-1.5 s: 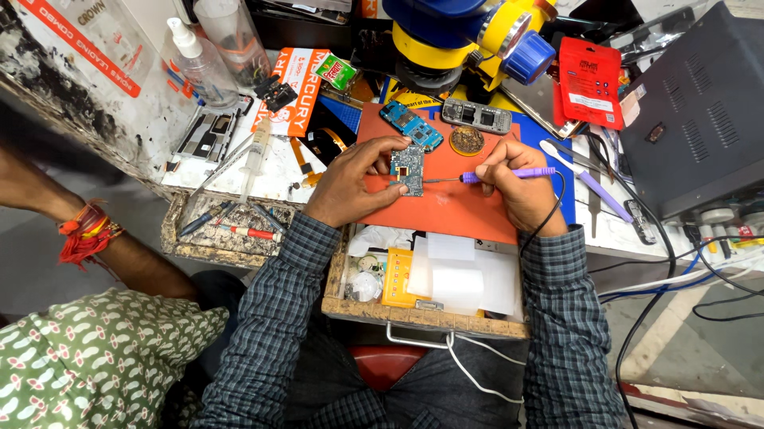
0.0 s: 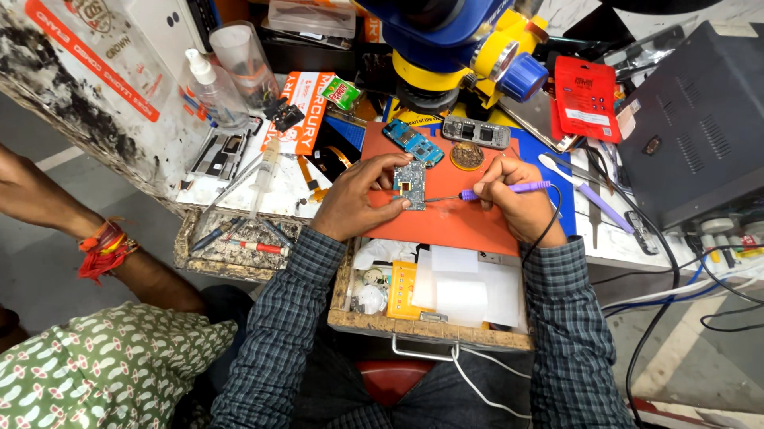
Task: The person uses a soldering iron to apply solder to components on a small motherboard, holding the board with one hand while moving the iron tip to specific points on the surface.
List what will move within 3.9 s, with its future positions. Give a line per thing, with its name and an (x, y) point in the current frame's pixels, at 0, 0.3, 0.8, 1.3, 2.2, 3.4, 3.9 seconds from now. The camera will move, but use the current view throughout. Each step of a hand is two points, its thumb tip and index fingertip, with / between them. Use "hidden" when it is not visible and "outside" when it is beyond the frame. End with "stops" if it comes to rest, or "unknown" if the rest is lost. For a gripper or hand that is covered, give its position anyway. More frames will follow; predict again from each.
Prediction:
small phone motherboard: (409, 186) (410, 186) (410, 185) (408, 185) (417, 205) (406, 205) (405, 204)
purple soldering iron: (492, 192) (492, 191) (491, 191) (504, 181) (499, 188) (486, 210) (487, 209)
left hand: (406, 204)/(407, 161) (406, 205)/(407, 159) (406, 205)/(409, 157) (407, 204)/(405, 155) (407, 225)/(408, 178) (403, 235)/(406, 168) (401, 233)/(403, 168)
right hand: (481, 186)/(486, 187) (482, 184)/(487, 185) (483, 182)/(488, 182) (500, 168)/(504, 175) (493, 176)/(497, 181) (477, 204)/(480, 206) (477, 205)/(483, 207)

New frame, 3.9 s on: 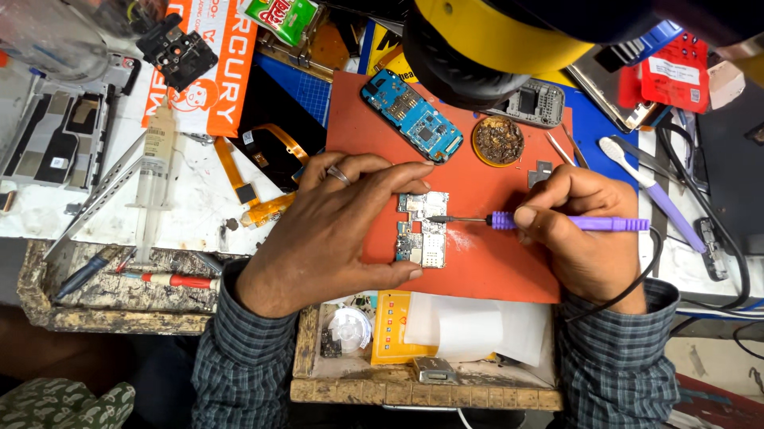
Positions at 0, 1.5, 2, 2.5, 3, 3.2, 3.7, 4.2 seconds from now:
purple soldering iron: (540, 222) (540, 218) (539, 218) (539, 222) (542, 219) (544, 220) (550, 209) (544, 209)
right hand: (525, 212)/(535, 217) (539, 214)/(531, 210) (527, 211)/(530, 212) (522, 213)/(529, 215) (536, 211)/(534, 210) (541, 211)/(536, 211) (536, 195)/(545, 201) (529, 197)/(538, 202)

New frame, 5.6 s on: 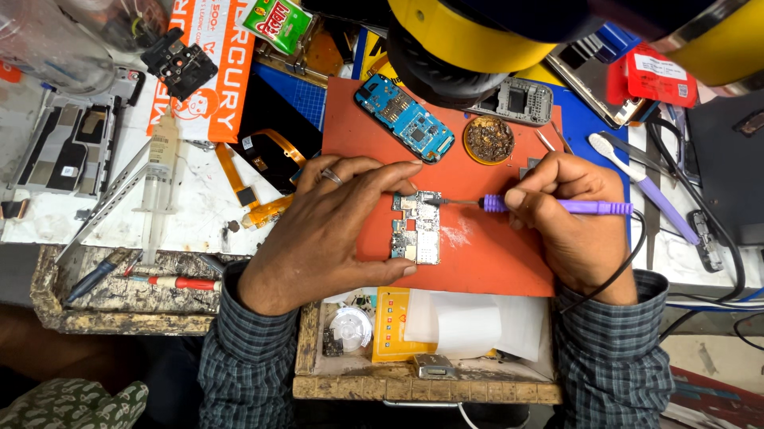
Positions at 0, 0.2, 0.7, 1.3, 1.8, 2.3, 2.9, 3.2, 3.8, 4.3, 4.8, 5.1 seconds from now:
purple soldering iron: (530, 205) (529, 203) (529, 205) (528, 204) (533, 205) (570, 189) stops
left hand: (412, 271)/(413, 161) (412, 271)/(412, 163) (413, 270)/(410, 162) (412, 270)/(411, 162) (412, 273)/(412, 163) (411, 271)/(411, 173) (402, 274)/(409, 187) stops
right hand: (515, 193)/(522, 195) (514, 193)/(521, 195) (514, 194)/(520, 196) (514, 195)/(521, 197) (518, 195)/(527, 200) (570, 166)/(574, 188) (584, 163)/(586, 181) (583, 164)/(584, 180) stops

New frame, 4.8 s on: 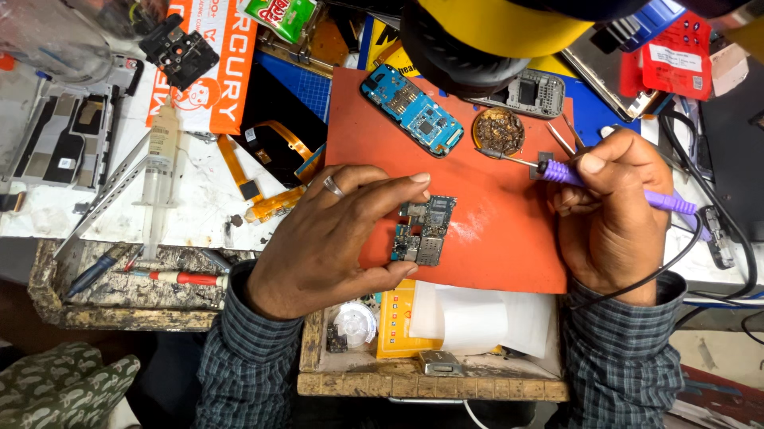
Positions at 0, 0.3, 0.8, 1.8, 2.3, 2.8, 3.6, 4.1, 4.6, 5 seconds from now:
small phone motherboard: (424, 230) (425, 228) (422, 226) (428, 226) (392, 177) (364, 194) (422, 178) (432, 193) (436, 197) (433, 192)
left hand: (414, 274)/(413, 182) (415, 273)/(415, 179) (417, 271)/(414, 174) (424, 284)/(414, 173) (362, 177)/(352, 171) (332, 167)/(332, 183) (413, 206)/(413, 142) (427, 234)/(435, 167) (427, 236)/(446, 172) (425, 228)/(436, 165)
right hand: (595, 158)/(599, 182) (595, 162)/(596, 179) (587, 173)/(592, 192) (597, 161)/(601, 181) (595, 166)/(603, 186) (595, 168)/(601, 189) (605, 158)/(610, 169) (597, 154)/(600, 171) (591, 150)/(595, 165) (592, 149)/(594, 163)

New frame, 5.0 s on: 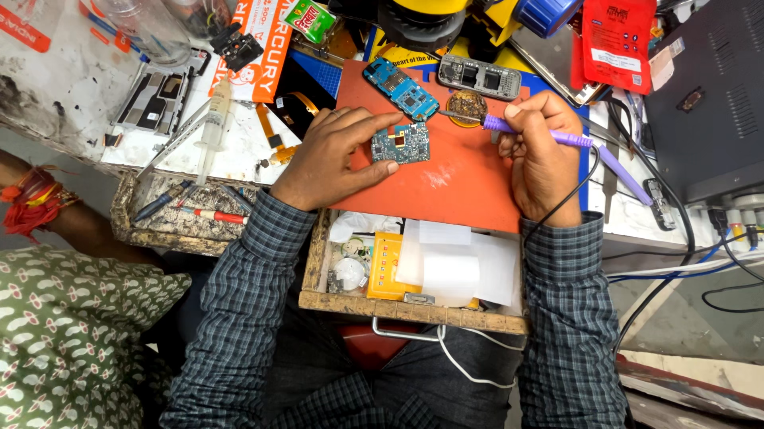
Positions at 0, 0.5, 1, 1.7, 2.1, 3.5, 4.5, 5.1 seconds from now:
small phone motherboard: (401, 143) (413, 187) (415, 185) (419, 182) stops
purple soldering iron: (516, 129) (514, 128) (514, 127) (515, 127) (516, 126) (516, 128) (522, 192) (499, 199)
left hand: (394, 169)/(400, 117) (392, 218)/(390, 156) (396, 218)/(398, 139) (398, 213)/(400, 184) (396, 216)/(407, 141) (358, 134)/(355, 131) (389, 183)/(363, 142) (431, 223)/(390, 174)
right hand: (516, 107)/(519, 118) (515, 108)/(519, 118) (513, 105)/(517, 118) (514, 105)/(519, 117) (515, 104)/(518, 115) (515, 107)/(520, 118) (528, 180)/(526, 187) (476, 201)/(482, 188)

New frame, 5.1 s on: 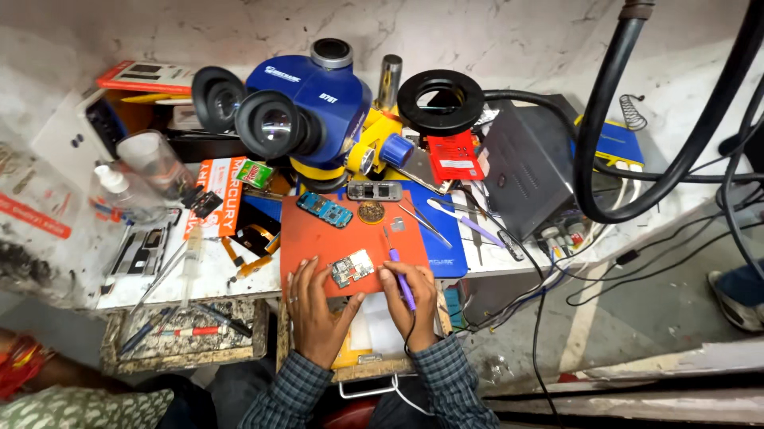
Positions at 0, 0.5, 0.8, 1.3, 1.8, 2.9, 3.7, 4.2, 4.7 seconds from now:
purple soldering iron: (399, 271) (379, 264) (376, 264) (375, 255) (383, 259) (398, 314) (378, 315) stops
left hand: (362, 297)/(327, 270) (353, 297)/(329, 277) (347, 301)/(319, 273) (341, 297)/(319, 271) (352, 307)/(329, 271) (348, 294)/(324, 266) (340, 296)/(319, 270) stops
right hand: (385, 275)/(387, 266) (361, 280)/(364, 255) (358, 291)/(362, 257) (356, 289)/(359, 254) (349, 290)/(375, 258) (397, 316)/(396, 301) (373, 313)/(374, 308) stops

